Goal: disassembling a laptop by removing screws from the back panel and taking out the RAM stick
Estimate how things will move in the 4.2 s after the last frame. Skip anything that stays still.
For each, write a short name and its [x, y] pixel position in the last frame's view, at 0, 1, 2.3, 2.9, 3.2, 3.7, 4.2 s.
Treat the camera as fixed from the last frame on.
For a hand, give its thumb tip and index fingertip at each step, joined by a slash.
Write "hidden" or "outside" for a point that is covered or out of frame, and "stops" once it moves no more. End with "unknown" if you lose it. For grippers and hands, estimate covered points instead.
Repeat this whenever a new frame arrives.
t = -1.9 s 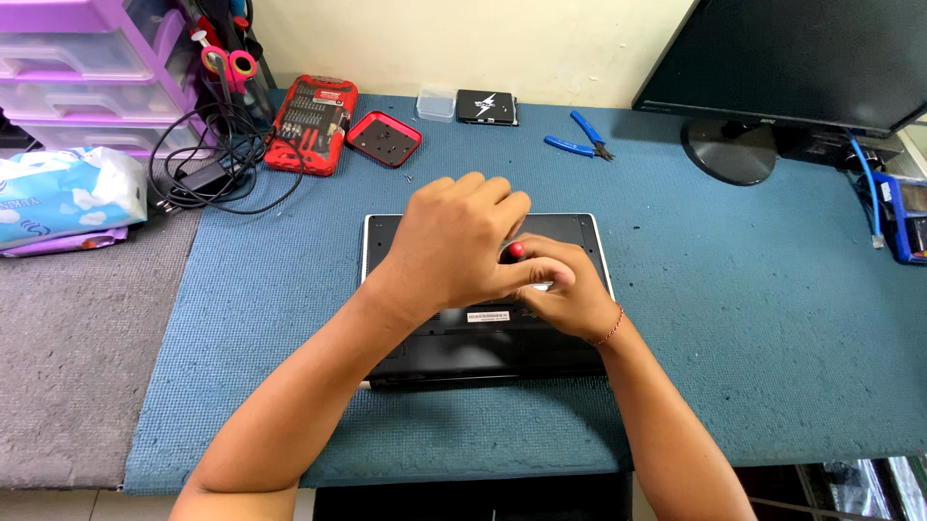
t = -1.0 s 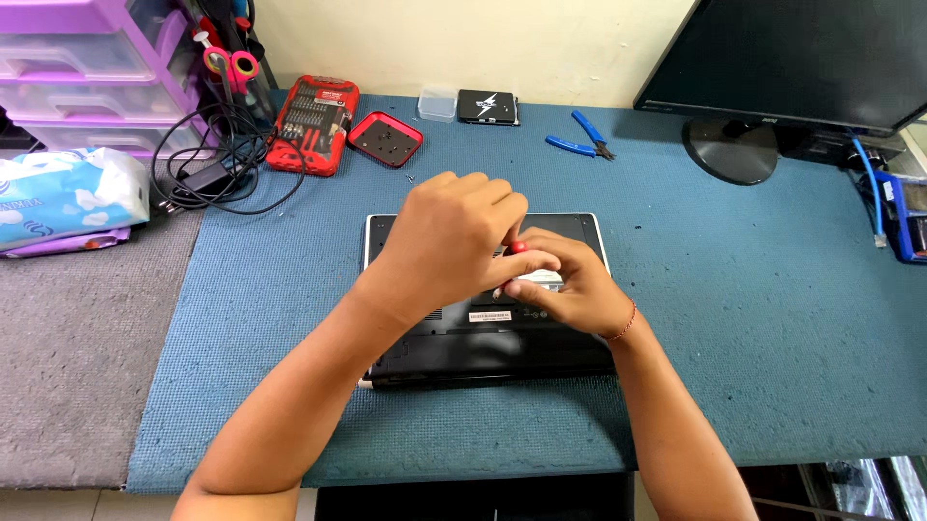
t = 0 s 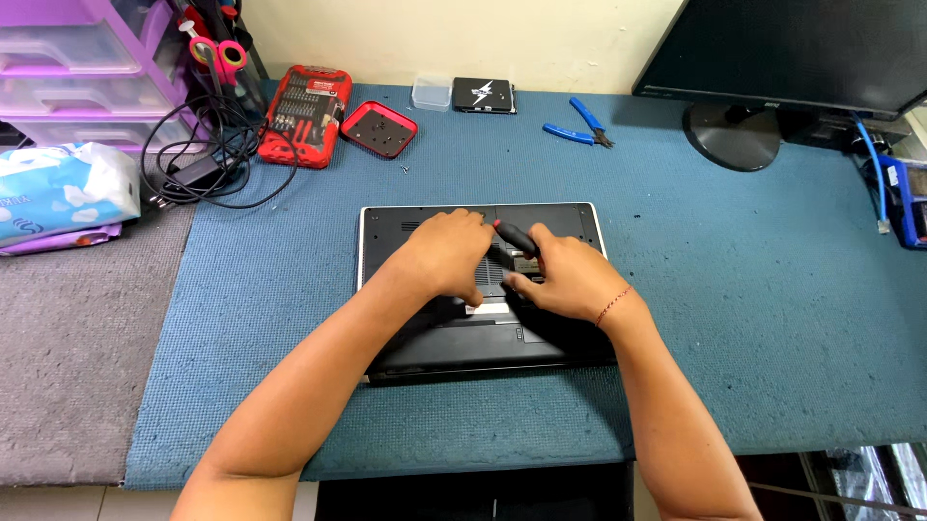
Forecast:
red and black screwdriver: [524, 243] [514, 282] [530, 307] [628, 247] [607, 234] [582, 241] [583, 241]
black plastic RAM cover: [492, 271] [488, 258] [485, 259] [536, 212] [516, 228] [496, 247] [434, 190]
left hand: [477, 307]/[484, 238] [476, 301]/[480, 289] [472, 295]/[474, 286] [466, 268]/[462, 227] [476, 277]/[467, 224] [474, 278]/[467, 227] [417, 229]/[398, 181]
right hand: [519, 271]/[530, 257] [510, 305]/[517, 277] [513, 295]/[529, 299] [567, 231]/[610, 263] [559, 232]/[595, 242] [536, 248]/[569, 246] [545, 245]/[570, 248]

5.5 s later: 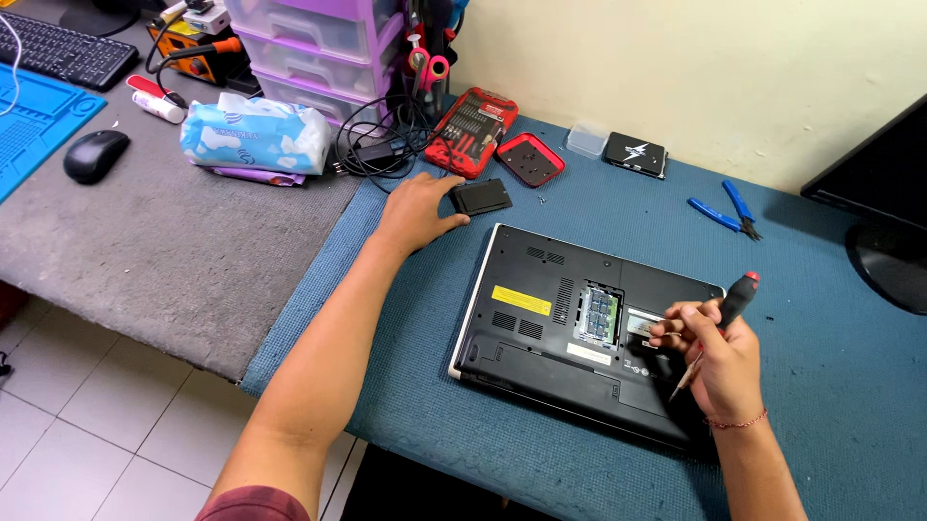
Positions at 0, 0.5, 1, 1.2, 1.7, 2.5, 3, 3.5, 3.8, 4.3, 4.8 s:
red and black screwdriver: [721, 321] [721, 330] [713, 328] [715, 330] [674, 331] [625, 348] [650, 346] [652, 343] [653, 342] [651, 343] [627, 355]
left hand: [467, 221]/[462, 181] [509, 234]/[510, 195] [580, 331]/[588, 306] [580, 329]/[589, 306] [594, 343]/[600, 285] [596, 350]/[607, 291] [596, 324]/[605, 280] [596, 332]/[610, 293] [596, 319]/[607, 282] [600, 334]/[604, 290] [595, 355]/[621, 312]
right hand: [688, 311]/[710, 327] [735, 297]/[707, 323] [749, 301]/[695, 308] [753, 303]/[689, 306] [665, 310]/[638, 320] [615, 359]/[617, 357] [629, 352]/[622, 341] [636, 345]/[632, 322] [636, 345]/[633, 322] [635, 346]/[631, 322] [618, 364]/[611, 348]

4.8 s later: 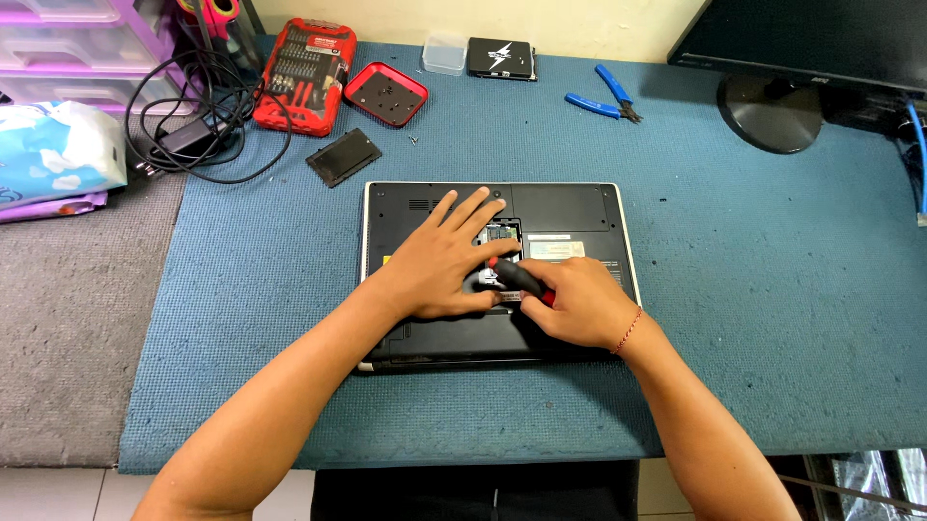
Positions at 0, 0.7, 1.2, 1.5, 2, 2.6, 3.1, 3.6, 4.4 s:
red and black screwdriver: [532, 285] [520, 280] [519, 275] [521, 273] [507, 271] [519, 274] [520, 272] [559, 239] [508, 218]
left hand: [498, 298]/[514, 244] [500, 301]/[511, 248] [497, 300]/[515, 246] [500, 304]/[517, 243] [499, 301]/[513, 244] [501, 301]/[513, 246] [498, 300]/[513, 244] [502, 306]/[512, 254] [505, 319]/[495, 275]
right hand: [525, 298]/[515, 283] [520, 295]/[515, 270] [516, 288]/[520, 278] [520, 288]/[522, 282] [517, 292]/[516, 266] [521, 296]/[514, 268] [519, 294]/[512, 269] [554, 257]/[543, 245] [510, 226]/[501, 189]

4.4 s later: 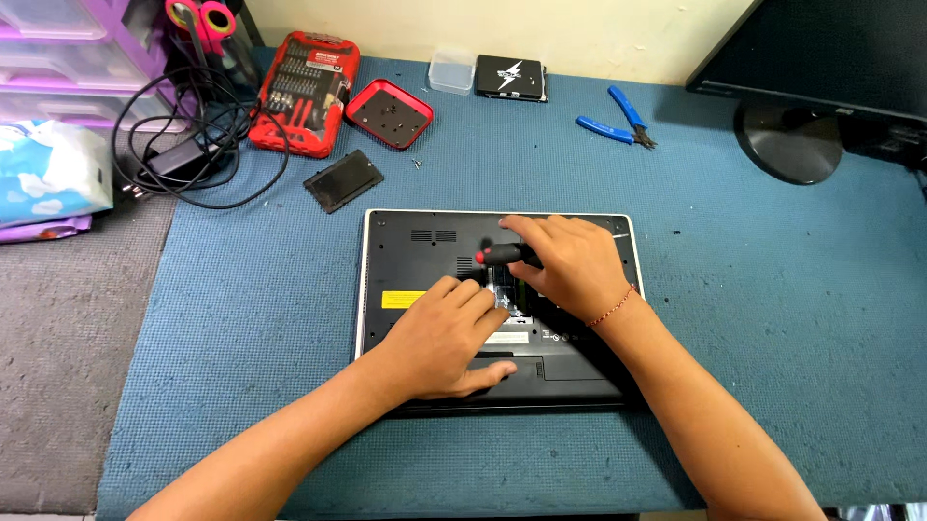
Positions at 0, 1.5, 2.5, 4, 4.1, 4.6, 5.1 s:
red and black screwdriver: [517, 253] [539, 274] [547, 265] [555, 254] [553, 252] [554, 257] [559, 327]
blue RAM stick: [507, 289] [509, 297] [501, 291] [317, 234] [315, 233] stops
left hand: [513, 369]/[503, 317] [504, 329]/[481, 309] [501, 328]/[482, 305] [343, 243]/[286, 206] [345, 243]/[283, 208] [430, 255]/[414, 222] [515, 336]/[518, 266]
right hand: [518, 260]/[511, 224] [528, 282]/[528, 290] [534, 283]/[537, 292] [540, 257]/[541, 254] [541, 258]/[541, 255] [549, 264]/[545, 252] [558, 330]/[539, 314]

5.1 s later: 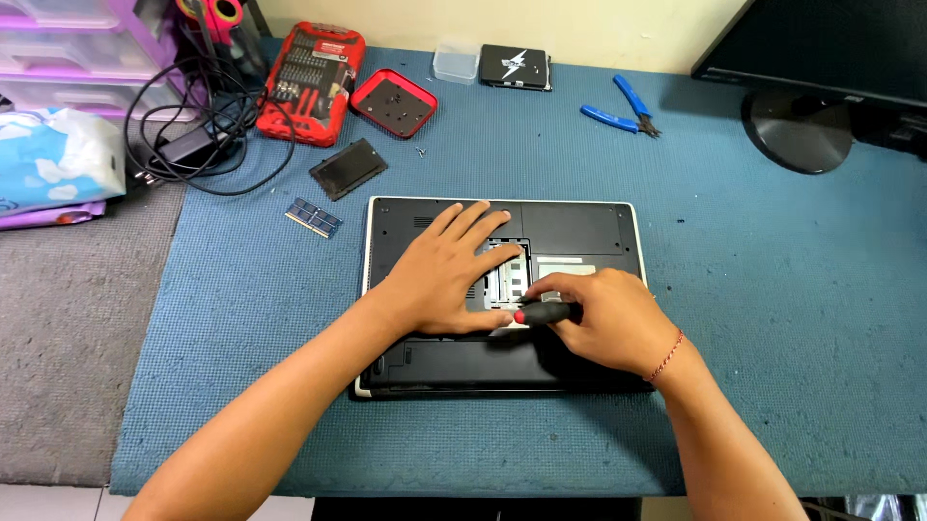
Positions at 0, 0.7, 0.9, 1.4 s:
red and black screwdriver: [556, 313] [534, 319] stops
right hand: [555, 316]/[537, 300] [538, 329]/[524, 309] stops

